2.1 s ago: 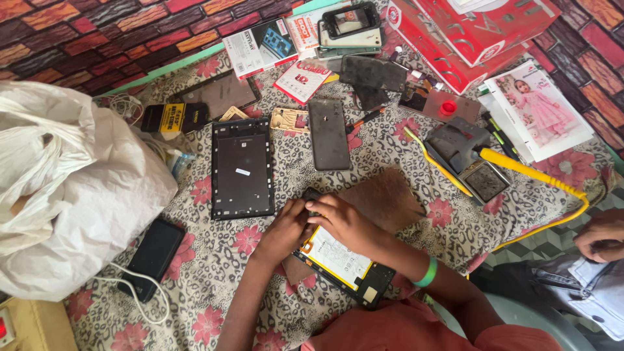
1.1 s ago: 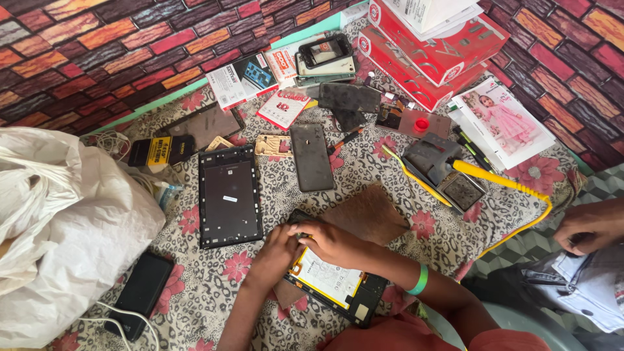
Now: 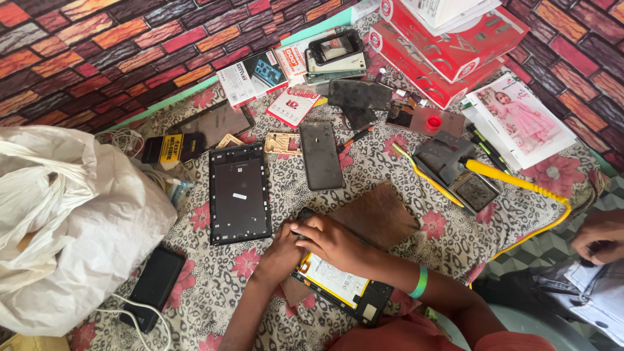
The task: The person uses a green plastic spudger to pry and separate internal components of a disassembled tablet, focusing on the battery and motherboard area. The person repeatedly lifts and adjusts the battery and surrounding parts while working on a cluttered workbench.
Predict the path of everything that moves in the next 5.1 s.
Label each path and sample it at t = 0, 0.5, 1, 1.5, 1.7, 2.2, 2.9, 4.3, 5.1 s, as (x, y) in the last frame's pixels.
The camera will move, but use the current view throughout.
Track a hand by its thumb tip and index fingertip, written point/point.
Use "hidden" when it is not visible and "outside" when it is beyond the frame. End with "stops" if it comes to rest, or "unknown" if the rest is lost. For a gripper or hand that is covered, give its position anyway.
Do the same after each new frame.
green and black precision screwdriver: (300, 235) (302, 240) (371, 194) (356, 225) (345, 226) (336, 238) (326, 246) (297, 248) (297, 258)
left hand: (301, 254)/(305, 246) (299, 245)/(307, 230) (239, 211)/(239, 206) (256, 225)/(254, 223) (303, 258)/(286, 243) (320, 268)/(292, 250) (315, 265)/(292, 250) (306, 269)/(301, 251) (304, 266)/(302, 249)
right hand: (300, 247)/(296, 225) (318, 249)/(296, 245) (365, 202)/(396, 176) (351, 235)/(378, 216) (340, 236)/(364, 217) (333, 248)/(351, 232) (326, 253)/(337, 239) (307, 267)/(298, 257) (303, 276)/(295, 263)

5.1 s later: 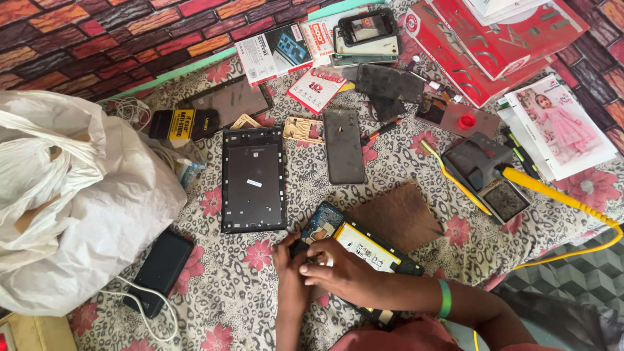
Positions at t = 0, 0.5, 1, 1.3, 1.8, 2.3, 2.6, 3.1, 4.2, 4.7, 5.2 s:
right hand: (314, 279)/(309, 268) (317, 280)/(307, 272) (321, 274)/(309, 263) (323, 275)/(310, 277) (319, 277)/(309, 279) (317, 263)/(308, 252) (315, 264)/(312, 251) (313, 271)/(308, 255) (322, 272)/(312, 268) (317, 272)/(309, 261) (316, 274)/(318, 253)

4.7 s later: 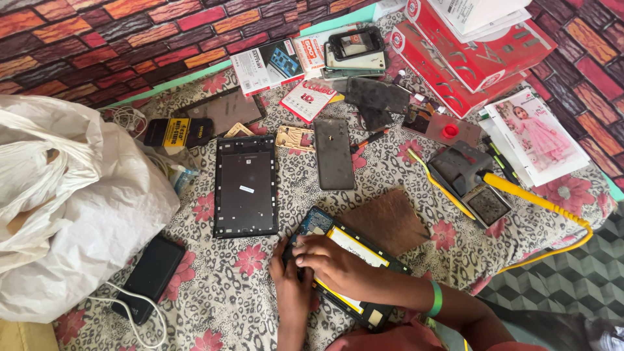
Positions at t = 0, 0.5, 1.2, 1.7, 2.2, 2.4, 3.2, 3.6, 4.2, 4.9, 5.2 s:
green and black precision screwdriver: (299, 253) (310, 261) (307, 258) (300, 262) (301, 258) (302, 257) (305, 260) (296, 259) (302, 257) (298, 251) (297, 251)
right hand: (310, 270)/(302, 258) (309, 273)/(311, 250) (304, 266)/(304, 252) (306, 271)/(299, 260) (309, 267)/(301, 255) (305, 271)/(298, 262) (305, 271)/(303, 251) (303, 274)/(295, 256) (305, 277)/(305, 260) (298, 266)/(296, 242) (304, 272)/(296, 256)

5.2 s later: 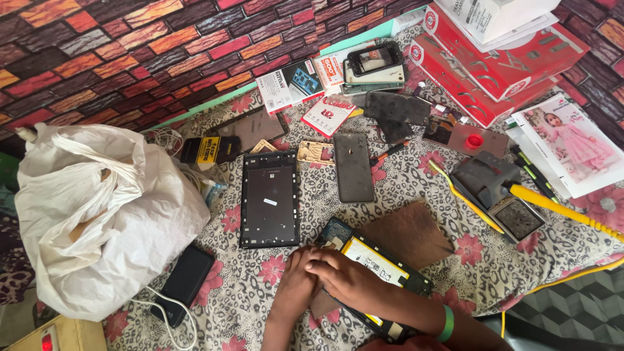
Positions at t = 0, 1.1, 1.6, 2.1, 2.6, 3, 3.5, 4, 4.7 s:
green and black precision screwdriver: (315, 259) (311, 259) (314, 256) (316, 254) (319, 255) (359, 238) (369, 238) (365, 241) (339, 248)
left hand: (321, 278)/(319, 257) (312, 275)/(321, 256) (312, 275)/(323, 264) (315, 274)/(327, 264) (315, 273)/(324, 260) (319, 271)/(324, 260) (311, 277)/(324, 266) (279, 226)/(276, 220) (273, 216)/(268, 212)
right hand: (323, 280)/(313, 263) (320, 284)/(314, 266) (316, 282)/(308, 274) (324, 280)/(322, 268) (329, 279)/(322, 262) (362, 249)/(377, 233) (372, 251)/(387, 229) (365, 256)/(382, 230) (340, 263)/(348, 245)

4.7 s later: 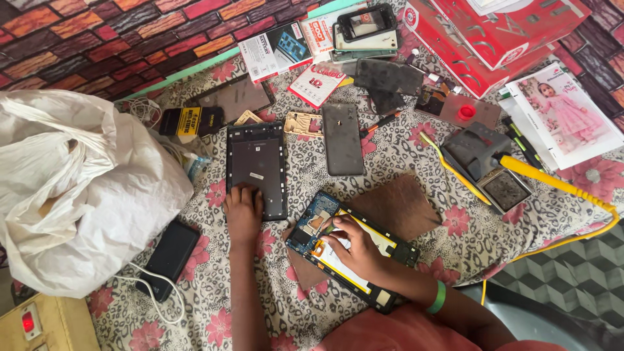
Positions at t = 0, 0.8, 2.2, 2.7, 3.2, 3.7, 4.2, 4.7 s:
green and black precision screwdriver: (326, 225) (319, 247) (335, 232) (335, 233) (335, 233) (323, 239) (328, 231) (327, 241)
left hand: (258, 193)/(252, 189) (285, 223)/(283, 214) (299, 272)/(306, 248) (300, 267)/(310, 246) (300, 259)/(306, 243) (298, 266)/(303, 252) (301, 282)/(309, 258) (311, 274)/(310, 258)
right hand: (326, 239)/(334, 222) (314, 257)/(322, 239) (330, 243)/(350, 225) (330, 244)/(349, 226) (331, 244)/(349, 226) (321, 248)/(333, 234) (327, 242)/(342, 220) (325, 254)/(335, 231)

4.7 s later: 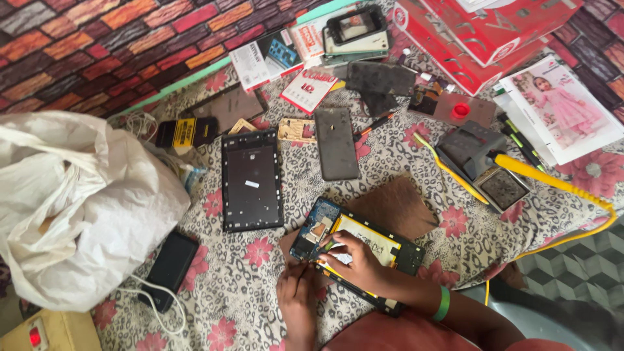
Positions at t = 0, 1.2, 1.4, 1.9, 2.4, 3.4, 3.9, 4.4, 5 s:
green and black precision screwdriver: (326, 247) (322, 254) (322, 252) (324, 252) (324, 252) (314, 258) (303, 257) (298, 255) (298, 249)
right hand: (325, 259)/(333, 236) (321, 262)/(330, 246) (321, 261)/(330, 244) (322, 261)/(332, 246) (322, 260)/(331, 245) (316, 267)/(320, 256) (304, 271)/(297, 259) (306, 269)/(293, 256) (309, 261)/(294, 246)

